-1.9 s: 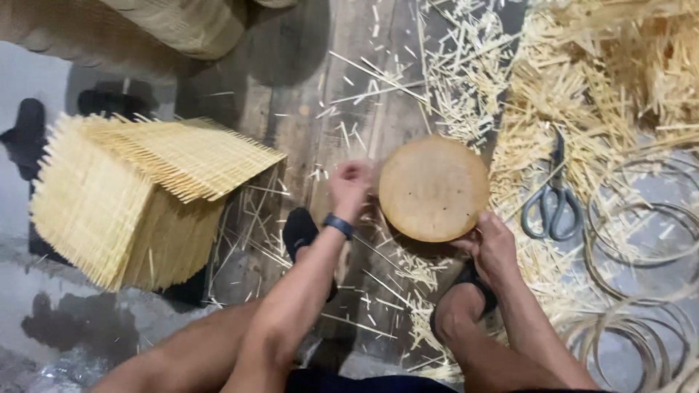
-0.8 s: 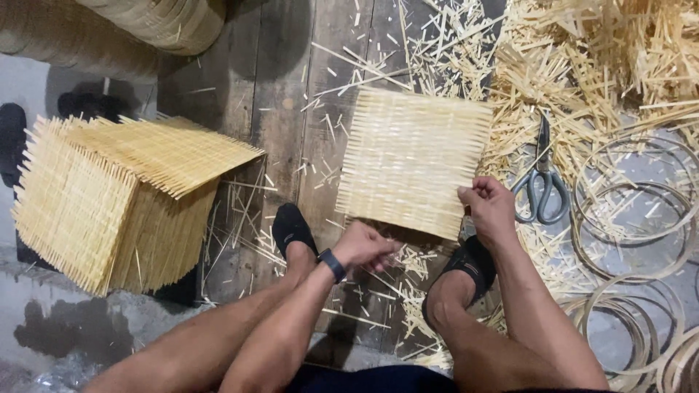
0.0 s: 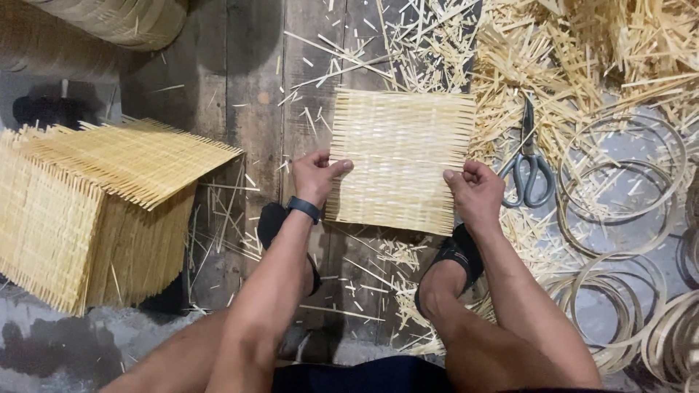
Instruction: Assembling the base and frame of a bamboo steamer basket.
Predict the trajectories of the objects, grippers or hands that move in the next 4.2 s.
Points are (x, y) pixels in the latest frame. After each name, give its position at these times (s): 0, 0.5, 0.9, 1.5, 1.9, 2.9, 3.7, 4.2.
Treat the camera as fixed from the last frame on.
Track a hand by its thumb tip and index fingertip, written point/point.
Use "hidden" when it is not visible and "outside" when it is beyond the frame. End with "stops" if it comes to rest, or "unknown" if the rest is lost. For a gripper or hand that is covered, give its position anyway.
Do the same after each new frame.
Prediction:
thin bamboo ring: (624, 169) (624, 169) (637, 169) outside (508, 143) (418, 189) (376, 167) (390, 159)
left hand: (350, 164)/(338, 156) (392, 193)/(406, 179) (391, 223)/(406, 183) (413, 191)/(409, 154) (382, 104)/(414, 106) (343, 124)/(336, 150) (315, 116)/(323, 135) (331, 123)/(339, 134)
right hand: (448, 174)/(457, 168) (451, 168)/(459, 162) (563, 195)/(583, 188) (674, 183)/(670, 185) (613, 151)/(583, 135) (545, 89)/(549, 134) (508, 124)/(480, 163) (471, 147)/(473, 142)

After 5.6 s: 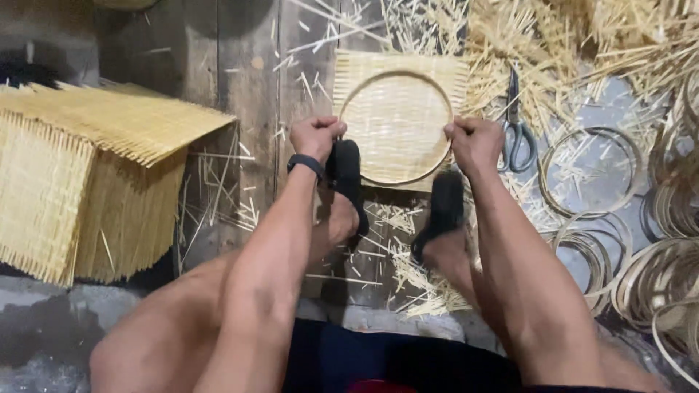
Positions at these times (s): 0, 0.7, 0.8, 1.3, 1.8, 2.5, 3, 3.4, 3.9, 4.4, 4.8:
round wooden mold with block handle: hidden hidden hidden hidden (394, 121) (366, 135) (388, 127) (390, 131) (400, 137) (399, 147) (397, 140)
woven bamboo mat: (399, 122) (418, 101) (422, 102) (396, 133) (403, 87) (372, 137) (394, 127) (392, 131) (404, 137) (402, 147) (398, 139)
thin bamboo ring: (395, 127) (410, 111) (412, 111) (396, 135) (402, 89) (366, 137) (388, 128) (390, 132) (400, 137) (399, 147) (397, 140)
large metal scissors: (513, 122) (513, 122) (513, 122) (513, 122) (513, 122) (495, 129) (493, 161) (446, 152) (458, 153) (457, 146) (457, 138)
left hand: (341, 133)/(335, 128) (404, 57)/(403, 53) (405, 54)/(406, 58) (394, 73)/(386, 87) (401, 91)/(391, 70) (342, 175)/(347, 152) (408, 154)/(386, 96) (405, 151)/(389, 97) (413, 165)/(408, 106) (399, 181)/(420, 122) (415, 170)/(397, 105)
right hand: (449, 128)/(457, 121) (370, 169)/(376, 124) (372, 171)/(379, 127) (420, 81)/(417, 94) (573, 98)/(574, 101) (486, 165)/(506, 149) (478, 171)/(472, 189) (432, 163)/(433, 181) (471, 169)/(480, 164) (469, 157)/(482, 153) (458, 157)/(485, 150)

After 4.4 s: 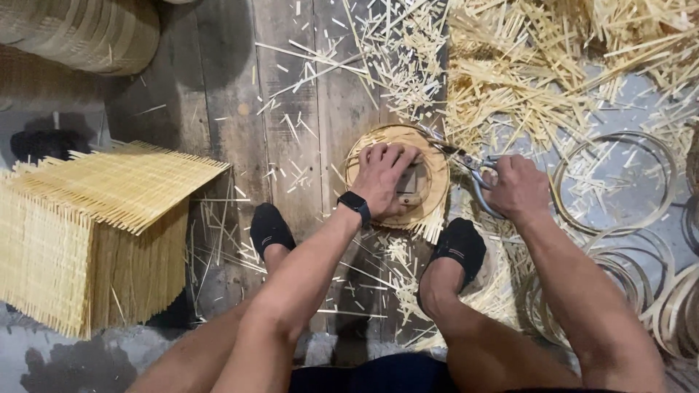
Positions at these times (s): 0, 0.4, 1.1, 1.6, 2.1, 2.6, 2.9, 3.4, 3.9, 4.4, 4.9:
large metal scissors: (470, 164) (468, 156) (464, 153) (469, 153) (463, 158) (455, 157) (466, 158) (462, 154) (457, 154) (486, 152) (527, 135)
left hand: (402, 211)/(416, 150) (418, 198)/(391, 134) (392, 198)/(411, 136) (391, 206)/(423, 151) (419, 204)/(376, 149) (407, 224)/(417, 157) (396, 217)/(421, 165) (427, 182)/(392, 154) (424, 201)/(414, 159) (411, 214)/(423, 167) (397, 136)/(389, 133)
right hand: (486, 174)/(503, 167) (472, 176)/(505, 165) (488, 169)/(503, 163) (474, 171)/(507, 155) (477, 177)/(501, 156) (461, 176)/(491, 154) (474, 176)/(497, 161) (464, 173)/(488, 147) (463, 171)/(488, 156) (478, 162)/(492, 146) (446, 170)/(451, 169)

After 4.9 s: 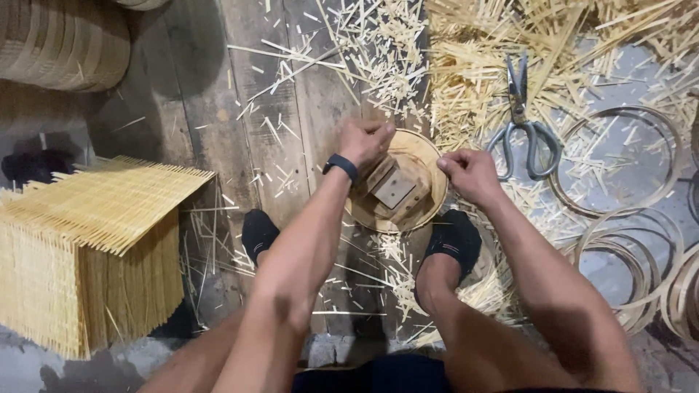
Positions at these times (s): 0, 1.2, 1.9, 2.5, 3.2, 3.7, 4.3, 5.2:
round wooden mold with block handle: (395, 181) (400, 172) (412, 184) (451, 189) (385, 159) (374, 158) hidden hidden
woven bamboo mat: (395, 181) (400, 172) (396, 169) (321, 80) hidden hidden hidden hidden
thin bamboo ring: (395, 181) (400, 172) (396, 169) (321, 80) hidden hidden hidden hidden
woven bamboo mat: (109, 201) (109, 201) (109, 201) (109, 201) (109, 201) (181, 111) (360, 155) (368, 160)
woven bamboo mat: hidden hidden hidden hidden hidden (171, 120) (240, 138) (240, 138)
left hand: (388, 130)/(381, 127) (371, 202)/(379, 201) (362, 183)/(370, 158) (308, 134)/(315, 141) (244, 163)/(228, 146) (193, 134)/(198, 140) (350, 219)/(364, 208) (318, 171)/(299, 160)
right hand: (440, 163)/(446, 161) (436, 197)/(434, 200) (425, 178)/(416, 170) (487, 184)/(463, 172) (417, 190)/(412, 186) (431, 176)/(422, 183) (454, 149)/(434, 152) (427, 165)/(432, 163)

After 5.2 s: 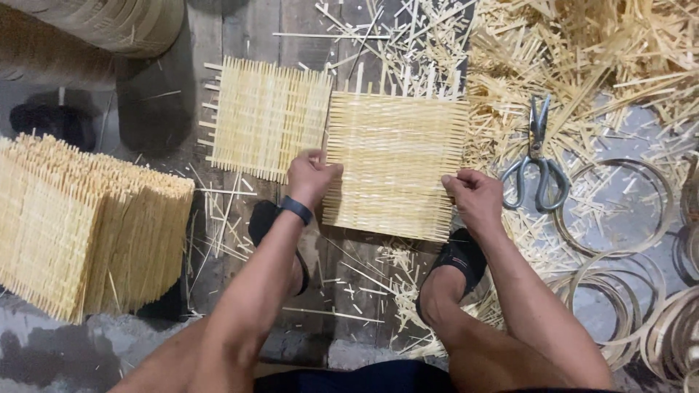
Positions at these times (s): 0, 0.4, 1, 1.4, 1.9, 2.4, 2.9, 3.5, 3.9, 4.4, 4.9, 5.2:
woven bamboo mat: (395, 165) (396, 159) (391, 164) (388, 165) (398, 169) (398, 169) (398, 169) (398, 169) (398, 169) (398, 169) (415, 148) (411, 155)
thin bamboo ring: (614, 209) (614, 209) (627, 214) (687, 171) (465, 187) (433, 176) (399, 177) (397, 181) (397, 187) (393, 180) (403, 157) (400, 155)
left hand: (340, 169)/(320, 156) (374, 214)/(397, 186) (371, 217)/(401, 185) (388, 228)/(404, 182) (386, 135)/(403, 142) (361, 132)/(366, 152) (346, 151)/(342, 150) (353, 165)/(344, 159) (352, 165)/(344, 158) (348, 166)/(342, 161) (411, 113)/(413, 108) (404, 108)/(405, 106)
right hand: (445, 179)/(449, 179) (446, 180)/(451, 177) (571, 239)/(578, 236) (627, 221)/(630, 213) (568, 151)/(526, 161) (516, 154)/(502, 153) (467, 165)/(477, 157) (459, 170)/(467, 161) (461, 172)/(468, 165) (459, 170)/(467, 166) (373, 212)/(381, 171) (392, 176)/(397, 159)

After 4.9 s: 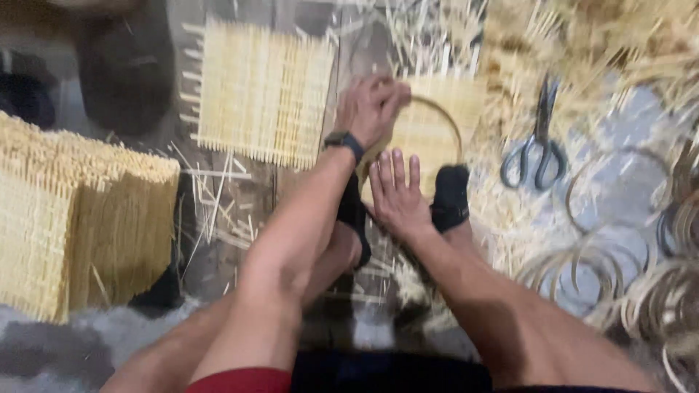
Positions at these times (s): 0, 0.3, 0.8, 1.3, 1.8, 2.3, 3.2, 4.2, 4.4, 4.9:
round wooden mold with block handle: hidden hidden hidden (418, 165) (399, 143) (409, 151) (411, 158) (405, 157) (409, 157) (412, 163)
large metal scissors: (540, 138) (540, 138) (540, 138) (540, 138) (509, 151) (528, 175) (470, 156) (453, 145) (469, 151) (459, 146)
woven bamboo mat: (415, 140) (411, 147) (395, 155) (439, 138) (417, 145) (425, 150) (422, 158) (417, 152) (422, 152) (426, 160)
thin bamboo ring: (408, 151) (403, 155) (393, 160) (427, 131) (399, 145) (409, 152) (411, 158) (405, 157) (409, 157) (412, 163)
left hand: (407, 102)/(408, 97) (399, 97)/(399, 95) (390, 88)/(381, 105) (407, 138)/(406, 119) (424, 153)/(373, 106) (422, 178)/(416, 116) (426, 193)/(425, 128) (435, 170)/(419, 134) (431, 178)/(423, 136) (424, 203)/(441, 158)
right hand: (365, 204)/(375, 162) (387, 168)/(391, 149) (418, 101)/(413, 113) (585, 194)/(587, 189) (495, 180)/(517, 168) (493, 188)/(496, 192) (488, 171)/(501, 167) (469, 166)/(488, 162) (487, 170)/(500, 162) (477, 164)/(498, 158)

